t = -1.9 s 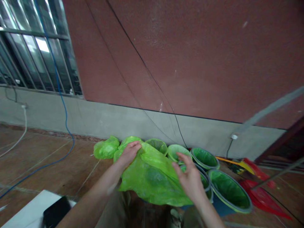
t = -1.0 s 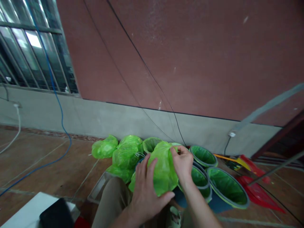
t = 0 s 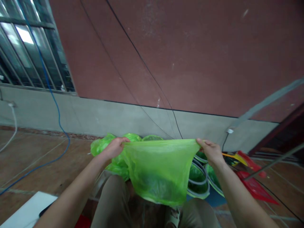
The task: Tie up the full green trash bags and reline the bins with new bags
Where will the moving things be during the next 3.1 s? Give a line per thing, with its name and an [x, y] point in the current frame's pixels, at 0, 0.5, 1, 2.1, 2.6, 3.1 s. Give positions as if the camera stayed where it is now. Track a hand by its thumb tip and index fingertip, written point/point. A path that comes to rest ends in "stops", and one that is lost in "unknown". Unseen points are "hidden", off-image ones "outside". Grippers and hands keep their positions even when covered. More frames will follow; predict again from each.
green plastic trash bag: [159, 171] [155, 158] [157, 164] [137, 197] [122, 191] [108, 186]
left hand: [124, 144]/[131, 144] [123, 167]/[128, 166] [112, 164]/[118, 167] unknown
right hand: [195, 138]/[196, 142] [186, 175]/[191, 181] [149, 192]/[150, 197] [146, 185]/[143, 188] unknown

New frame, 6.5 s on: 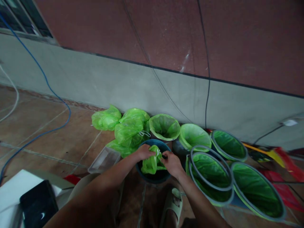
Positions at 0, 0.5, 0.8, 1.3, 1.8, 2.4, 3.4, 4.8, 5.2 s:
green plastic trash bag: [152, 161] [153, 162] [152, 162] [157, 167] [157, 167] [155, 171] [156, 167] [159, 171] [159, 169]
left hand: [156, 153]/[151, 157] [155, 146]/[154, 155] [142, 141]/[139, 146] [155, 148]/[154, 148] [147, 147]/[146, 149] [147, 147]/[149, 146] [146, 145]/[149, 143] [151, 144]/[152, 145] [144, 143]/[148, 144]
right hand: [163, 158]/[162, 156] [165, 157]/[163, 159] [171, 179]/[169, 180] [173, 154]/[169, 147] [172, 150]/[171, 150] [167, 157]/[167, 145] [177, 152]/[174, 154] [169, 149]/[167, 150] [178, 153]/[178, 151]

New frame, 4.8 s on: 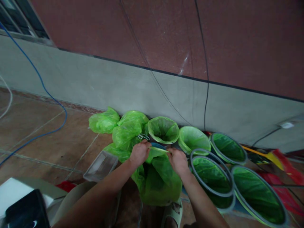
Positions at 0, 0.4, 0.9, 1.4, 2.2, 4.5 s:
green plastic trash bag: [158, 177] [158, 175] [158, 178] [159, 177] [163, 173] [153, 165]
left hand: [149, 148]/[150, 150] [143, 148]/[146, 149] [145, 149]/[149, 149] [143, 149]/[149, 147] [143, 148]/[148, 145] unknown
right hand: [168, 153]/[166, 154] [178, 157]/[177, 156] [170, 152]/[166, 153] [171, 158]/[171, 146] [175, 157]/[175, 149] [169, 149]/[168, 153]

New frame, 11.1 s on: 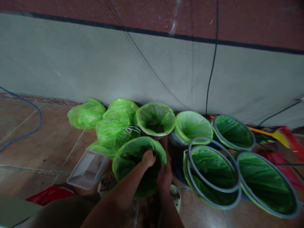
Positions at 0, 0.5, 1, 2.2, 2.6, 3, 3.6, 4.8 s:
green plastic trash bag: [139, 165] [139, 165] [143, 164] [147, 166] [150, 168] [150, 169] [150, 175] [147, 175]
blue plastic bin: [140, 168] [140, 167] [143, 167] [147, 168] [150, 169] [150, 170] [150, 176] [147, 177]
left hand: [155, 155]/[154, 152] [151, 154]/[147, 152] unknown
right hand: [164, 163]/[164, 159] [166, 143]/[163, 141] [164, 154]/[164, 151] [172, 155]/[174, 151] [159, 143]/[157, 142] [163, 148]/[162, 147] [161, 144]/[161, 141] [202, 176]/[201, 177]

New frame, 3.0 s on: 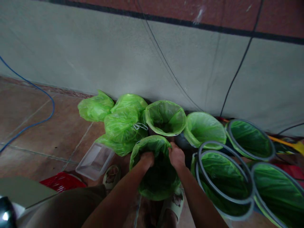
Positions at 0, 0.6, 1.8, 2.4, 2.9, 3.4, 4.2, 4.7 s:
green plastic trash bag: [156, 168] [156, 174] stops
blue plastic bin: [156, 169] [156, 176] [154, 177] stops
gray plastic bin ring: [226, 172] [226, 172] [227, 171] [164, 181] [157, 172] [150, 168] [154, 171] [154, 172]
right hand: [170, 148]/[169, 147] [169, 144]/[169, 141] [211, 183]/[209, 183] outside/[159, 213] [186, 164]/[185, 164] [174, 160]/[175, 161] [177, 164]/[181, 163] [180, 166]/[183, 160]

